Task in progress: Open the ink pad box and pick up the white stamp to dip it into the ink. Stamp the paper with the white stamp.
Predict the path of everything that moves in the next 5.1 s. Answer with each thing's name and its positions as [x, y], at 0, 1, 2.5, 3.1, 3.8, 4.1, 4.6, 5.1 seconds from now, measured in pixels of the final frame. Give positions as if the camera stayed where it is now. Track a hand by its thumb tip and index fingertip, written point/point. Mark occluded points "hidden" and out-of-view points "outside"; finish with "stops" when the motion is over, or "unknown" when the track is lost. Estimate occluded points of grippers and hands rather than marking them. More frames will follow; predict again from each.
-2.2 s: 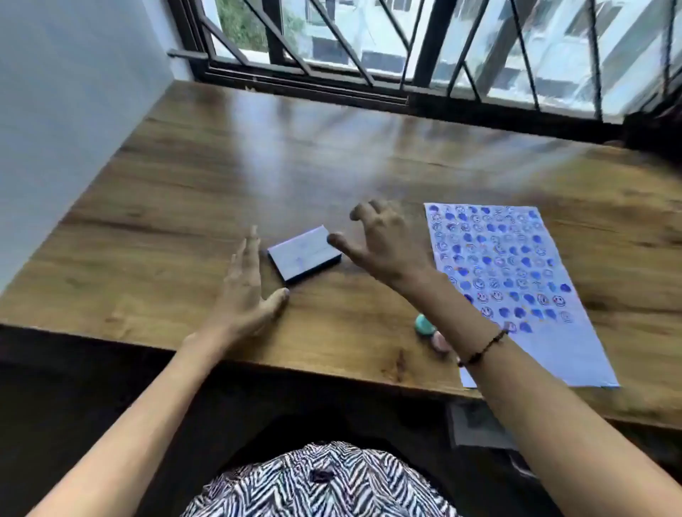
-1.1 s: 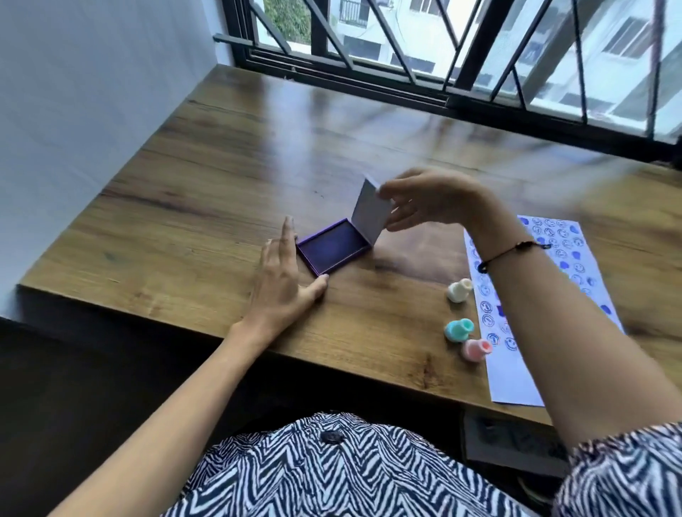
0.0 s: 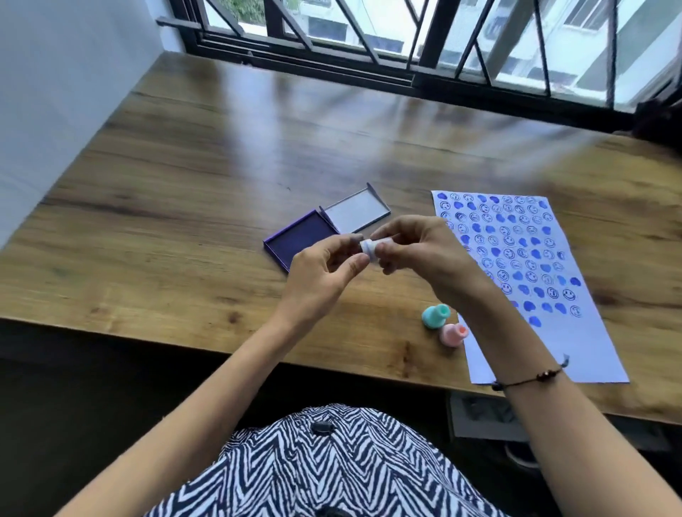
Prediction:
white stamp: [380, 248] [315, 225] [395, 228] [564, 317] [546, 319] [607, 313] [589, 293] [548, 270]
white stamp cap: [365, 249] [280, 238] [347, 236] [529, 285] [527, 280] [527, 277] [556, 282] [533, 266]
left hand: [368, 257]/[366, 236] [282, 242]/[279, 228] [347, 244]/[348, 226] [533, 284]/[524, 280] [534, 284]/[524, 282] [525, 278]/[523, 277] [555, 284]/[567, 278] [536, 270]/[534, 268]
right hand: [374, 247]/[371, 245] [322, 220]/[315, 222] [384, 228]/[387, 220] [569, 318]/[563, 309] [566, 317]/[555, 310] [591, 308]/[606, 306] [578, 286]/[587, 284] [534, 265]/[548, 261]

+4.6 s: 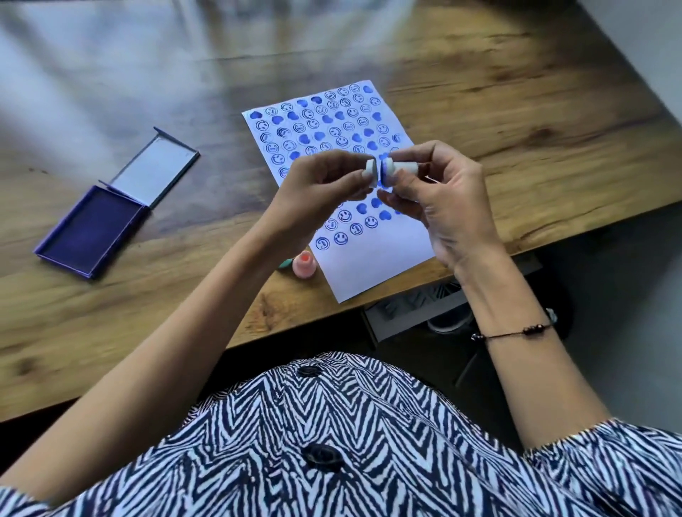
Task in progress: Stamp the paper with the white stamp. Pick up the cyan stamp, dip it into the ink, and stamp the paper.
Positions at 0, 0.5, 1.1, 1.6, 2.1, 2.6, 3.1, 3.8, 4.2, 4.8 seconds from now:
purple ink pad tray: [92, 230] [92, 230] [92, 230] [92, 230] [92, 230] [92, 238] [85, 240] [58, 255] [44, 257] [77, 232]
white stamp: [400, 169] [352, 161] [248, 177] stops
cyan stamp: [286, 263] [286, 263] [286, 263] [239, 214] [115, 200] [81, 208] [97, 212] [67, 244] [48, 247] [374, 177]
white stamp cap: [371, 171] [333, 163] hidden hidden hidden hidden hidden hidden hidden hidden
cyan stamp cap: hidden hidden hidden [228, 225] [99, 240] [50, 261] [27, 265] [30, 268] [31, 267] [311, 198]
left hand: [370, 173]/[380, 162] [338, 166]/[336, 164] [214, 191]/[217, 175] [216, 225]/[224, 214] [93, 239]/[100, 242] [57, 259]/[50, 259] [34, 263]/[31, 263] [30, 266]/[40, 265] [36, 264]/[41, 263] [317, 210]/[306, 194]
right hand: [385, 168]/[391, 161] [336, 160]/[341, 152] [246, 173]/[242, 136] [226, 216]/[227, 206] [126, 210]/[104, 198] [88, 198]/[78, 206] [107, 194]/[91, 199] [66, 247]/[60, 242] [47, 248]/[46, 244] [367, 185]/[363, 173]

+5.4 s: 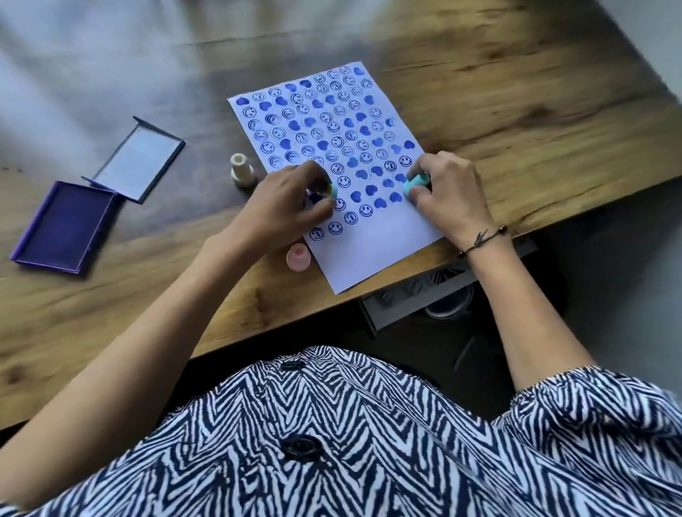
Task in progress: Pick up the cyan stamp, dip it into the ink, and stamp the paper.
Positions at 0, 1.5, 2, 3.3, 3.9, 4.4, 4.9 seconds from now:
purple ink pad tray: [66, 227] [66, 227] [55, 252] [72, 237] [94, 174] stops
cyan stamp: [416, 184] [335, 167] [32, 235] [64, 208] [98, 84] [453, 127] [451, 137]
cyan stamp cap: [334, 192] [247, 177] [2, 291] [26, 279] [60, 185] [401, 108] [403, 119]
left hand: [331, 194]/[326, 180] [257, 186]/[254, 174] [5, 294]/[12, 284] [33, 285]/[30, 272] [59, 181]/[55, 170] [399, 107]/[395, 102] [404, 115]/[396, 112]
right hand: [413, 184]/[410, 174] [330, 168]/[324, 154] [37, 225]/[25, 226] [64, 194]/[50, 202] [94, 94]/[78, 84] [448, 134]/[445, 124] [453, 136]/[450, 127]

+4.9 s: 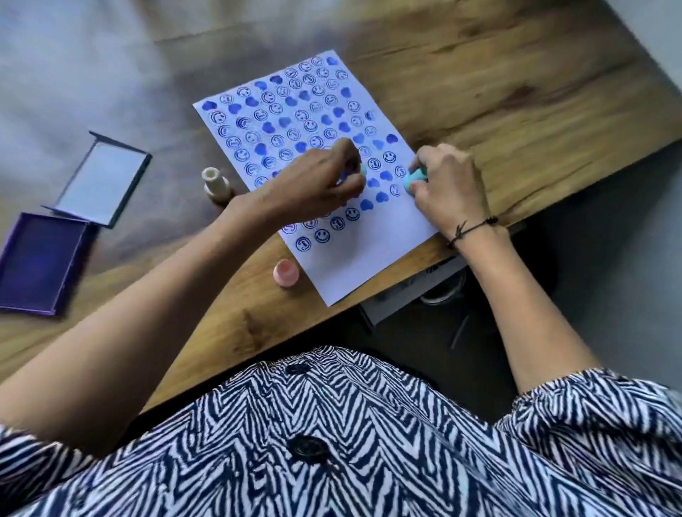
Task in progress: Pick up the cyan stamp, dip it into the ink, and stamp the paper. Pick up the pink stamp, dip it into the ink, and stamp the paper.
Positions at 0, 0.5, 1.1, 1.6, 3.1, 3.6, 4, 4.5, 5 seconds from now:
cyan stamp: [415, 179] [408, 181] [457, 174] [465, 159] [238, 220] stops
pink stamp: [286, 273] [286, 273] [286, 273] [286, 273] [286, 273] [140, 263] outside [24, 249] [26, 244]
cyan stamp cap: [362, 169] [362, 170] [365, 167] [351, 178] hidden hidden hidden hidden hidden
pink stamp cap: hidden hidden hidden hidden hidden [122, 278] [8, 320] outside outside
left hand: [362, 168]/[355, 161] [364, 167]/[356, 159] [368, 169]/[362, 164] [354, 184]/[350, 174] [186, 234]/[187, 224] [129, 277]/[136, 263] outside/[10, 319] [2, 310]/outside outside
right hand: [416, 177]/[413, 166] [423, 170]/[410, 165] [445, 178]/[450, 169] [453, 159]/[460, 152] [222, 218]/[235, 185] [120, 273]/[124, 272] outside [9, 226]/[9, 235] [22, 228]/[20, 218]

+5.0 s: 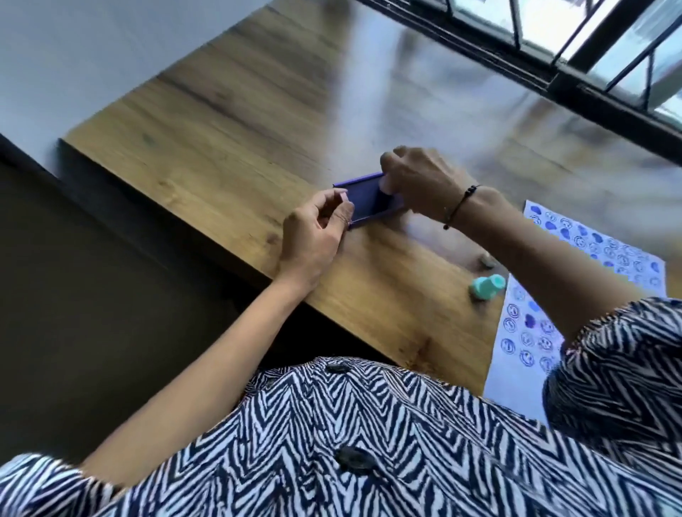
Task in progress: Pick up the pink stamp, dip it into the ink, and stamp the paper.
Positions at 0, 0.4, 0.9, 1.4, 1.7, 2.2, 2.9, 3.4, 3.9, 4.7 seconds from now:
purple ink pad tray: [367, 199] [370, 201] [367, 201] [350, 211] [353, 204] [370, 198] stops
pink stamp: [387, 184] [385, 184] [380, 185] [349, 200] [361, 200] [586, 308] [533, 376] [511, 366] [504, 363] [585, 384]
pink stamp cap: [344, 198] [345, 198] [346, 201] [334, 197] [333, 196] [546, 304] [511, 338] [492, 335] stops
left hand: [352, 198]/[351, 192] [350, 201]/[350, 192] [349, 204]/[349, 198] [339, 195]/[338, 194] [337, 196]/[339, 197] [548, 313]/[558, 292] [514, 340]/[522, 336] [493, 336]/[501, 330] stops
right hand: [393, 177]/[395, 171] [384, 171]/[400, 171] [380, 177]/[396, 172] [345, 196]/[356, 185] [364, 192]/[367, 190] [575, 299]/[573, 302] [530, 369]/[535, 369] [517, 356]/[521, 362] [513, 353]/[515, 362] [564, 365]/[578, 378]

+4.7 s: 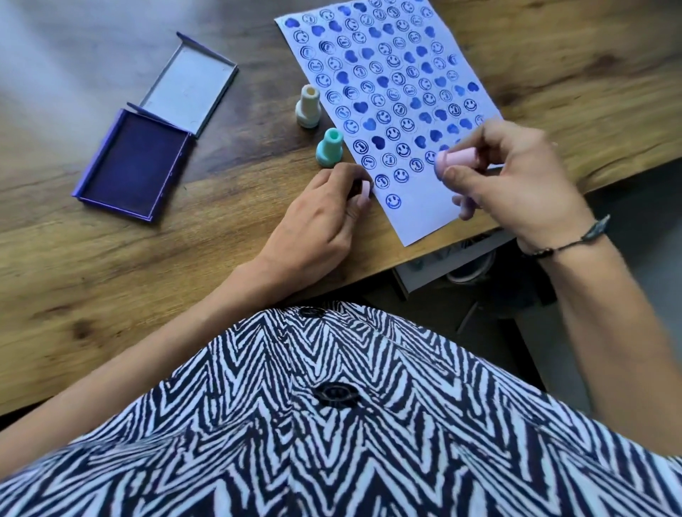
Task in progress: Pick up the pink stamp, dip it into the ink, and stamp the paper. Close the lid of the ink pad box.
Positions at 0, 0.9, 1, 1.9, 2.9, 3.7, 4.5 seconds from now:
purple ink pad tray: [134, 164] [134, 164] [134, 164] [134, 164] [136, 184] [126, 162] [128, 152]
white ink pad lid: [188, 87] [188, 87] [188, 87] [208, 62] [149, 152] [148, 182] [138, 174]
pink stamp: [456, 161] [347, 179] [343, 177] [343, 186] stops
pink stamp cap: [364, 189] [326, 181] [322, 177] hidden hidden hidden hidden
left hand: [367, 190]/[368, 175] [328, 180]/[330, 176] [325, 178]/[327, 178] [209, 88]/[164, 31] [30, 122]/outside [18, 121]/[28, 98] [26, 123]/[34, 102]
right hand: [433, 160]/[449, 160] [324, 169]/[337, 188] [321, 168]/[333, 185] [301, 126]/[340, 124] [155, 193]/[170, 133] [154, 224]/[167, 156] [144, 218]/[158, 144]

